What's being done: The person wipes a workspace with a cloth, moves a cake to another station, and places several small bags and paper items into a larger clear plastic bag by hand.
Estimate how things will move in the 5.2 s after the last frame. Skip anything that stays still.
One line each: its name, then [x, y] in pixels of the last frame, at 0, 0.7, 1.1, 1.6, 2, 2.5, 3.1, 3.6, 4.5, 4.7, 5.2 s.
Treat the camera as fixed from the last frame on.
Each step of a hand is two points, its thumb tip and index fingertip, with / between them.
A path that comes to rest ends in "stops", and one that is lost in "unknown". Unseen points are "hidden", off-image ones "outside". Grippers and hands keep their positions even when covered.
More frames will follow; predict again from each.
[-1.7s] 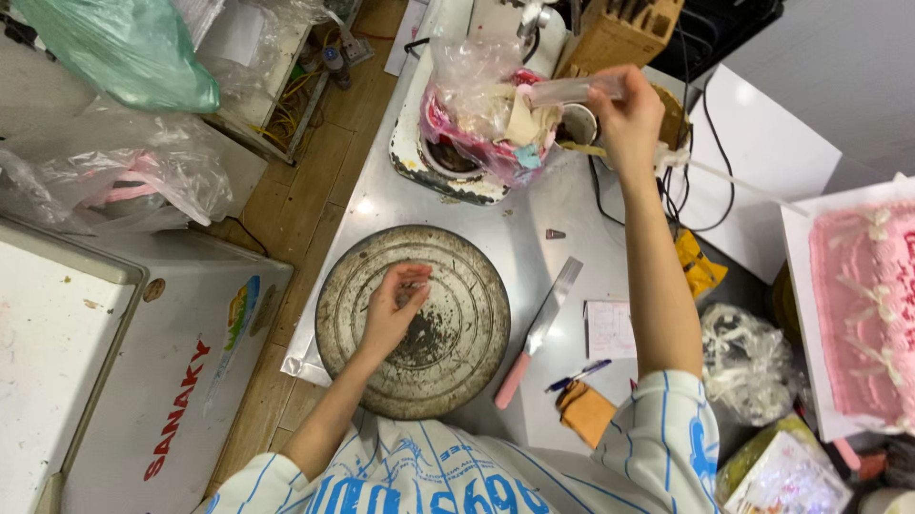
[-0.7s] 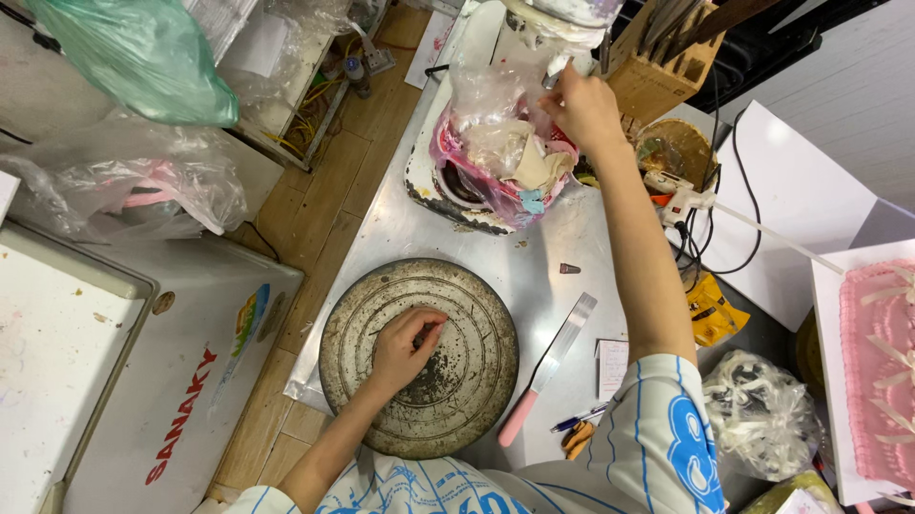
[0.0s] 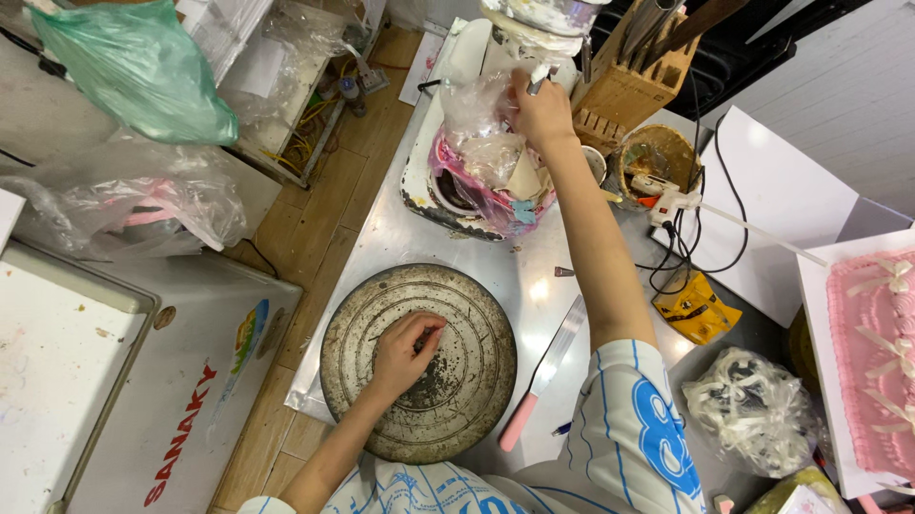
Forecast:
orange cloth: [598, 452] [598, 452] [598, 452] [655, 448] [573, 451] outside [566, 434] stops
small metal scissors: [673, 369] [673, 369] [673, 369] [673, 369] [673, 369] [673, 369] [657, 352] [685, 384] stops
white paper note: [637, 363] [637, 363] [637, 363] [637, 363] [637, 363] [637, 363] [637, 363] [634, 363] [691, 321] [683, 329] [683, 329]
left hand: [439, 331]/[442, 324] [447, 326]/[450, 318] [434, 434]/[440, 422] [473, 453]/[482, 440] [491, 429]/[494, 420] [498, 421]/[499, 411] [501, 424]/[502, 410] [496, 423]/[498, 412] [502, 410]/[503, 398] [504, 410]/[505, 397] [529, 435]/[534, 420]
right hand: [513, 107]/[517, 84] [649, 320]/[649, 312] [577, 487]/[583, 483] [608, 424]/[646, 402] [535, 445]/[553, 421] [645, 501]/[673, 491] [643, 388]/[656, 374] [621, 373]/[626, 356] [638, 322]/[661, 305] [626, 341]/[637, 322] [547, 458]/[551, 432]

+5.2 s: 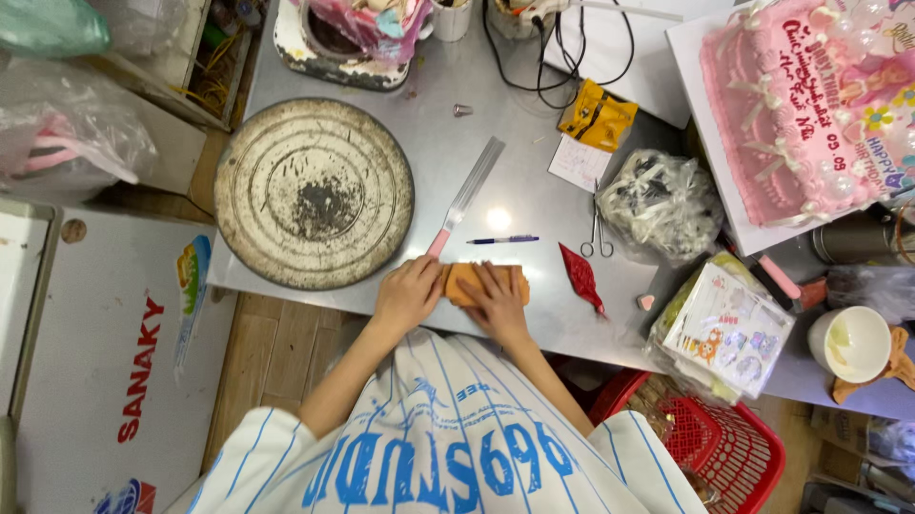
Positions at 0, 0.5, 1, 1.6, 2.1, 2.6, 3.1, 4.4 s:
orange cloth: [486, 284] [485, 277] [543, 295] [536, 276] [534, 285] [534, 285] [534, 285] [542, 270]
blue ballpoint pen: [502, 240] [502, 240] [537, 241] [517, 239] [490, 291] [427, 303] [426, 319] [288, 194]
pink-handled icing spatula: [462, 204] [469, 211] [525, 189] [520, 199] stops
small metal scissors: [596, 224] [596, 224] [596, 224] [596, 224] [593, 228] [589, 218] [567, 198] [575, 204]
left hand: [435, 281]/[436, 263] [439, 290]/[451, 261] [505, 263]/[507, 246] [487, 255]/[484, 246] [463, 295]/[468, 286] [408, 316]/[419, 311] [410, 316]/[417, 310] [312, 228]/[322, 224]
right hand: [465, 310]/[461, 279] [480, 299]/[482, 266] [536, 318]/[556, 293] [529, 295]/[551, 273] [588, 241]/[613, 242] [577, 236]/[584, 242] [555, 213]/[561, 222] [502, 257]/[536, 241]

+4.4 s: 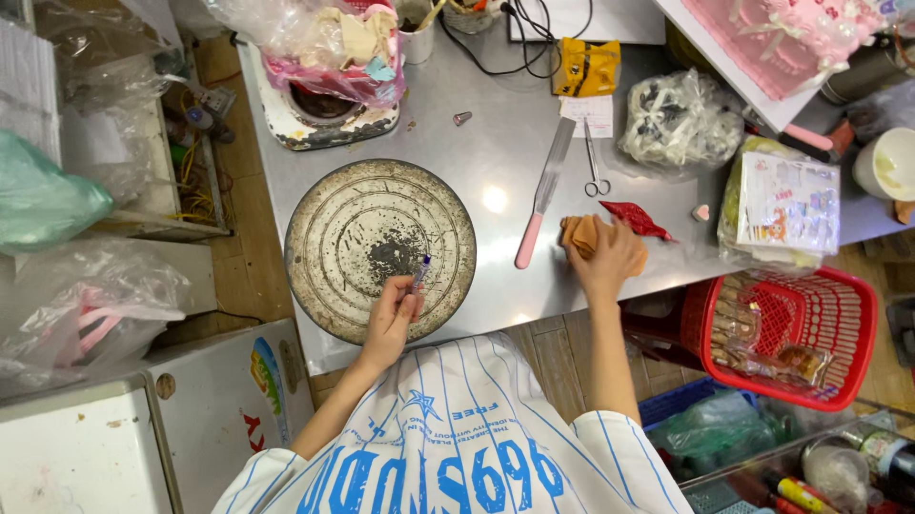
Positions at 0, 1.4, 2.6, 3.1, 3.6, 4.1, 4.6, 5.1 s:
orange cloth: [600, 243] [642, 252] [651, 254] stops
blue ballpoint pen: [420, 274] [606, 242] [379, 302] [485, 280] [548, 299] [559, 466] outside outside
pink-handled icing spatula: [545, 193] [578, 207] [587, 202] stops
red piping bag: [636, 220] [655, 220] stops
left hand: [414, 294]/[416, 287] [607, 270]/[592, 257] [399, 309]/[415, 308] [493, 287]/[520, 265] [519, 303]/[500, 282] [542, 452]/[519, 451] outside outside
right hand: [566, 247]/[594, 219] [650, 268]/[645, 237] [499, 179]/[506, 140] [502, 305]/[495, 293] [570, 299]/[563, 282] [579, 443]/[562, 433] outside outside

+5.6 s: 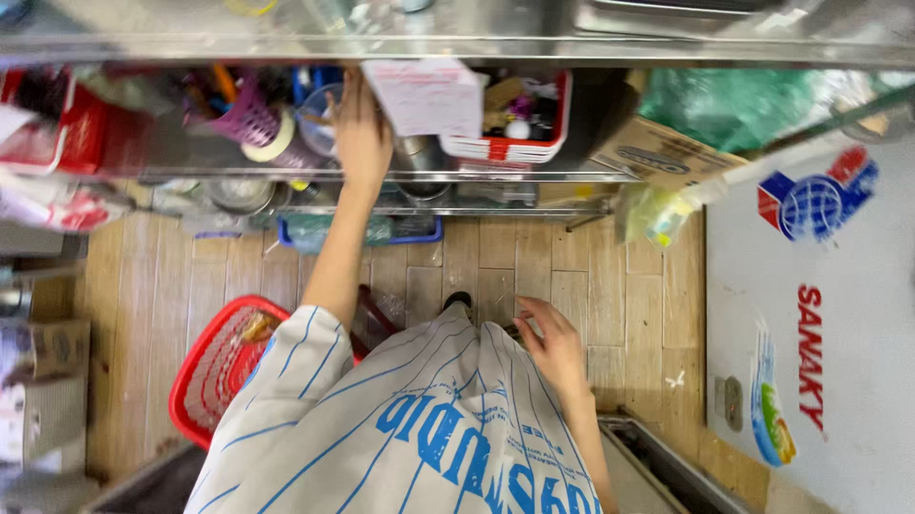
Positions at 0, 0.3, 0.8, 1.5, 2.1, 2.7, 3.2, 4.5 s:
round metal cake turntable: outside outside outside outside [621, 489] [619, 492] [619, 490] [617, 484]
left hand: [385, 116]/[365, 80] [468, 198]/[463, 162] [700, 263]/[734, 255] [651, 488]/[657, 513] [628, 475]/outside [617, 467]/outside [643, 466]/[646, 512] [648, 488]/outside
right hand: [518, 322]/[521, 298] [545, 289]/[557, 271] [659, 351]/[676, 346] [578, 468]/[578, 488] [582, 454]/[573, 471] [608, 454]/[602, 491] [598, 479]/[598, 505] [600, 485]/[599, 504]

